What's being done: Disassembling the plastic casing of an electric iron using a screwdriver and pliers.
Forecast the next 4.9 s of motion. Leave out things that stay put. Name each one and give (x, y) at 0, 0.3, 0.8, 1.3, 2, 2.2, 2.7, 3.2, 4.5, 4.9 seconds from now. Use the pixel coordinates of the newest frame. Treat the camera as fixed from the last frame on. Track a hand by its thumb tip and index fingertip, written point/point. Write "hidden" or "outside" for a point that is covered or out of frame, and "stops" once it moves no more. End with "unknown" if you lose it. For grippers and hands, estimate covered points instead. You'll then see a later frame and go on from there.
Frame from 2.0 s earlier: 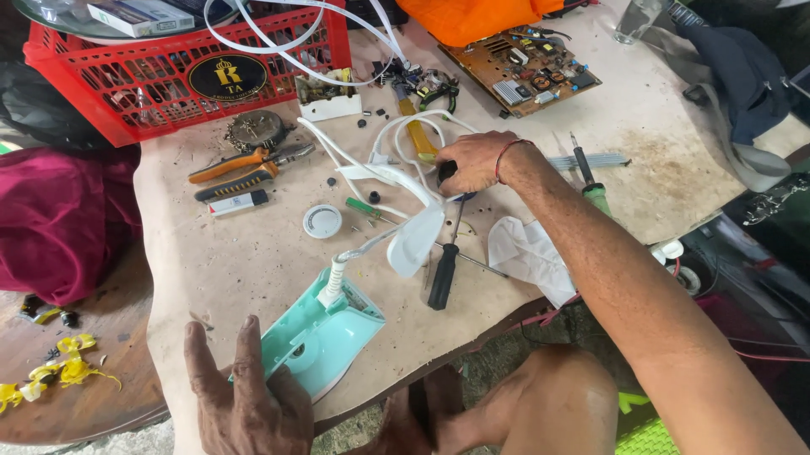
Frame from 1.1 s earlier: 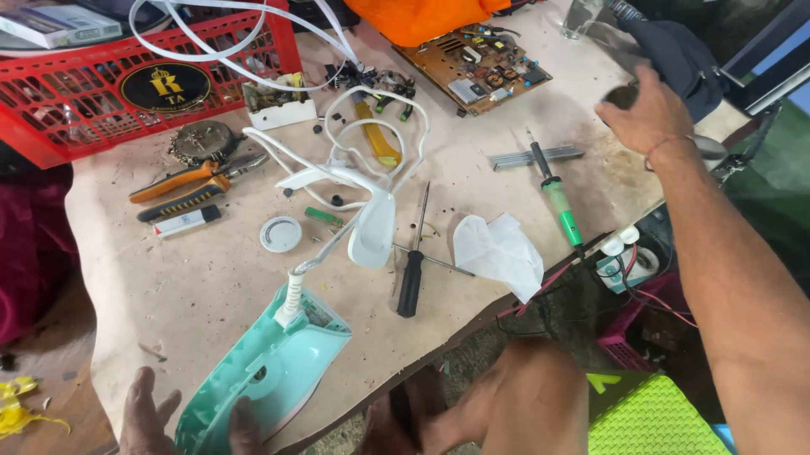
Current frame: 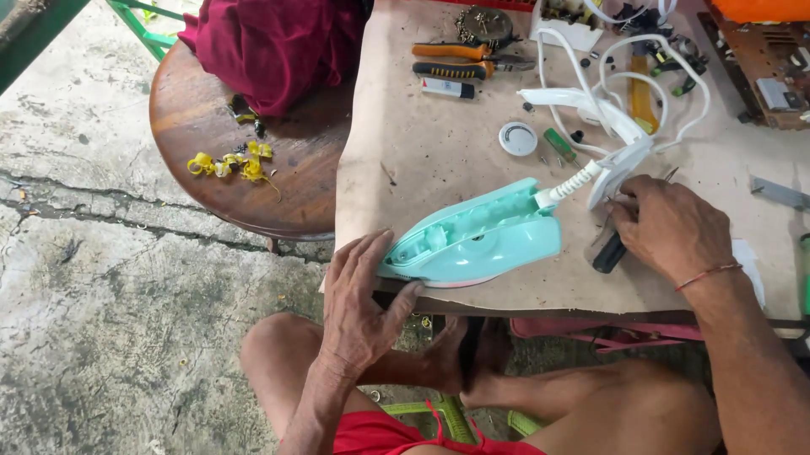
teal plastic iron casing: (478, 240) (488, 232) (529, 208) (537, 194) (531, 191) (531, 191) (532, 194) (532, 194) (532, 194) (513, 201)
white plastic handle cover: (620, 139) (620, 139) (620, 139) (682, 84) (683, 83) (690, 83) (666, 78) (671, 76) (670, 125) (670, 125)
green-handled screwdriver: (561, 145) (561, 145) (561, 145) (561, 145) (561, 145) (561, 145) (668, 146) (609, 105) outside (580, 53)
black-handled screwdriver: (613, 248) (613, 248) (613, 248) (613, 248) (613, 248) (613, 248) (613, 248) (712, 320) (664, 169) (664, 169)
left hand: (420, 286)/(391, 234) (437, 271)/(413, 221) (498, 260)/(460, 213) (476, 234)/(476, 181) (453, 237)/(464, 175) (434, 234)/(458, 170) (431, 211)/(446, 170) (728, 432)/(783, 402) (486, 254)/(498, 224) (496, 183)/(490, 183)
right hand: (615, 207)/(624, 202) (650, 189)/(642, 182) (606, 199)/(605, 190) (628, 150)/(622, 151) (587, 181)/(583, 180) (587, 175)/(572, 157) (658, 141)/(644, 135) (645, 118)/(632, 126) outside outside

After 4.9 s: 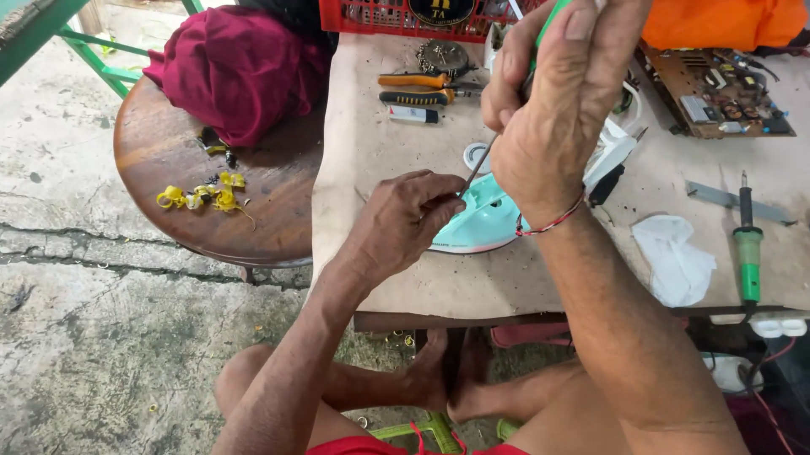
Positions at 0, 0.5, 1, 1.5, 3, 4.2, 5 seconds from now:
teal plastic iron casing: (481, 217) (475, 223) (471, 224) (485, 215) (502, 207) (499, 210) (497, 214)
green-handled screwdriver: (525, 88) (511, 90) (505, 101) (488, 132) (523, 122) (522, 130) (501, 149)
left hand: (464, 203)/(458, 203) (448, 205)/(448, 201) (445, 210)/(443, 206) (447, 209)/(443, 207) (468, 196)/(476, 189) (462, 203)/(473, 193) (471, 203)/(457, 207)
right hand: (579, 10)/outside (543, 56)/outside (546, 63)/(557, 2) outside/(546, 58) outside/(583, 0) (536, 120)/(519, 106) (470, 124)/(549, 70)

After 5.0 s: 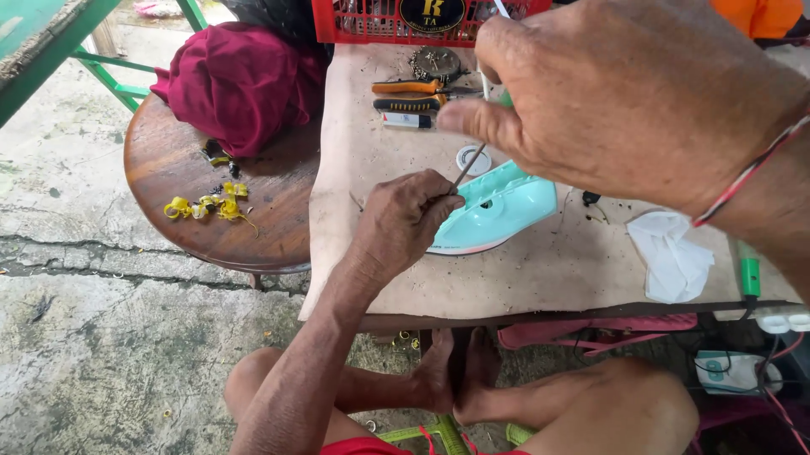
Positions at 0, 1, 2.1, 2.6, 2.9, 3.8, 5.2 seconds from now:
teal plastic iron casing: (491, 210) (492, 209) (493, 209) (493, 209) (508, 202) (444, 222) (483, 213)
green-handled screwdriver: (483, 145) (493, 147) (569, 263) (542, 262) (541, 258) (519, 257) (519, 257)
left hand: (463, 199)/(449, 204) (424, 227)/(429, 233) (450, 158)/(445, 153) (488, 149)/(476, 150) (489, 200)/(474, 186) (424, 248)/(420, 201) (435, 239)/(427, 206)
right hand: (453, 123)/(526, 69) (505, 135)/(500, 77) (627, 262)/(639, 244) (608, 264)/(608, 244) (602, 262)/(600, 241) (454, 219)/(444, 195) (506, 198)/(493, 160)

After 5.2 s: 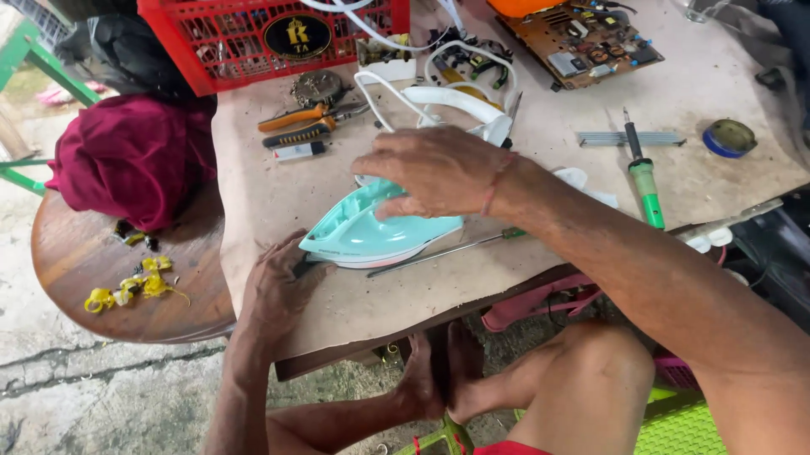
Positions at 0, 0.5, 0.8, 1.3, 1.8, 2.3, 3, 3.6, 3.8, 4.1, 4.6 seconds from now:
teal plastic iron casing: (377, 227) (414, 214) (414, 213) (420, 218) (398, 225) (396, 231) (389, 232) (387, 217) (405, 209) (406, 221) (402, 219)
white iron base with soleplate: (367, 259) (405, 255) (401, 252) hidden hidden hidden hidden hidden hidden hidden hidden
black-handled screwdriver: (506, 147) (506, 147) (506, 147) (506, 147) (506, 147) (506, 147) (506, 147) (506, 147) (506, 147) (506, 147) (507, 169)
white power cord: (386, 95) (450, 161) (446, 142) (454, 191) (422, 200) (426, 208) (426, 143) (427, 207) (439, 199) stops
left hand: (341, 265)/(328, 234) (401, 210)/(392, 172) (404, 200)/(411, 166) (409, 203)/(414, 180) (370, 194)/(402, 179) (369, 205)/(391, 187) (378, 191)/(393, 185) (422, 237)/(412, 190) (429, 236)/(413, 201) (425, 242)/(411, 200) (428, 235)/(400, 182)
right hand: (380, 211)/(360, 177) (455, 160)/(443, 164) (455, 177)/(451, 174) (461, 198)/(461, 190) (417, 189)/(416, 189) (433, 204)/(432, 202) (429, 225)/(427, 216) (423, 211)/(421, 212) (481, 177)/(468, 141) (625, 168)/(614, 158) (517, 173)/(496, 146)

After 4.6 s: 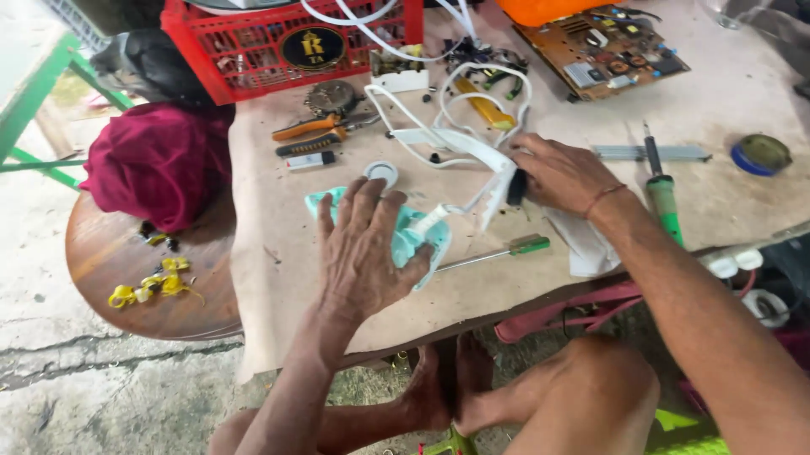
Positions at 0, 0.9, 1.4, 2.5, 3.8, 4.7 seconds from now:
teal plastic iron casing: (402, 233) (354, 223) (354, 227) (351, 228) (349, 222) (388, 233)
black-handled screwdriver: (518, 181) (425, 248) (373, 229) (345, 165) (285, 320) (486, 230)
left hand: (427, 250)/(400, 197) (430, 232)/(411, 222) (425, 230)/(405, 221) (421, 232)/(404, 224) (411, 236)/(408, 216) (443, 262)/(404, 216)
right hand: (526, 187)/(505, 159) (514, 234)/(583, 206) (460, 238)/(486, 192) (434, 179)/(450, 89) (337, 298)/(269, 339) (494, 241)/(485, 226)

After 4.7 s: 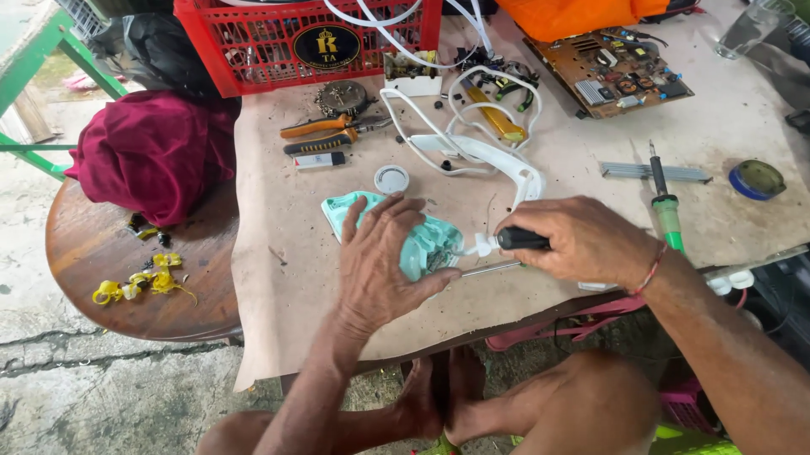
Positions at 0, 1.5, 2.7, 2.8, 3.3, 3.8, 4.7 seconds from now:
teal plastic iron casing: (408, 238) (370, 252) (534, 80) (553, 77) (515, 113) stops
white iron base with soleplate: hidden (366, 291) (368, 249) stops
green-handled screwdriver: (491, 268) (491, 268) (491, 268) (491, 268) (491, 268) (491, 268) (446, 274)
black-handled screwdriver: (516, 239) (533, 219) stops
left hand: (460, 269)/(424, 221) (331, 287)/(296, 210) (322, 280)/(299, 226) (322, 281)/(298, 227) (320, 278)/(296, 227) (321, 282)/(299, 226) (353, 273)/(325, 220)
right hand: (511, 249)/(502, 234) (407, 239)/(395, 196) (558, 68)/(571, 32) (584, 69)/(589, 30) (531, 98)/(525, 67) (528, 198)/(526, 161) (491, 270)/(484, 256)

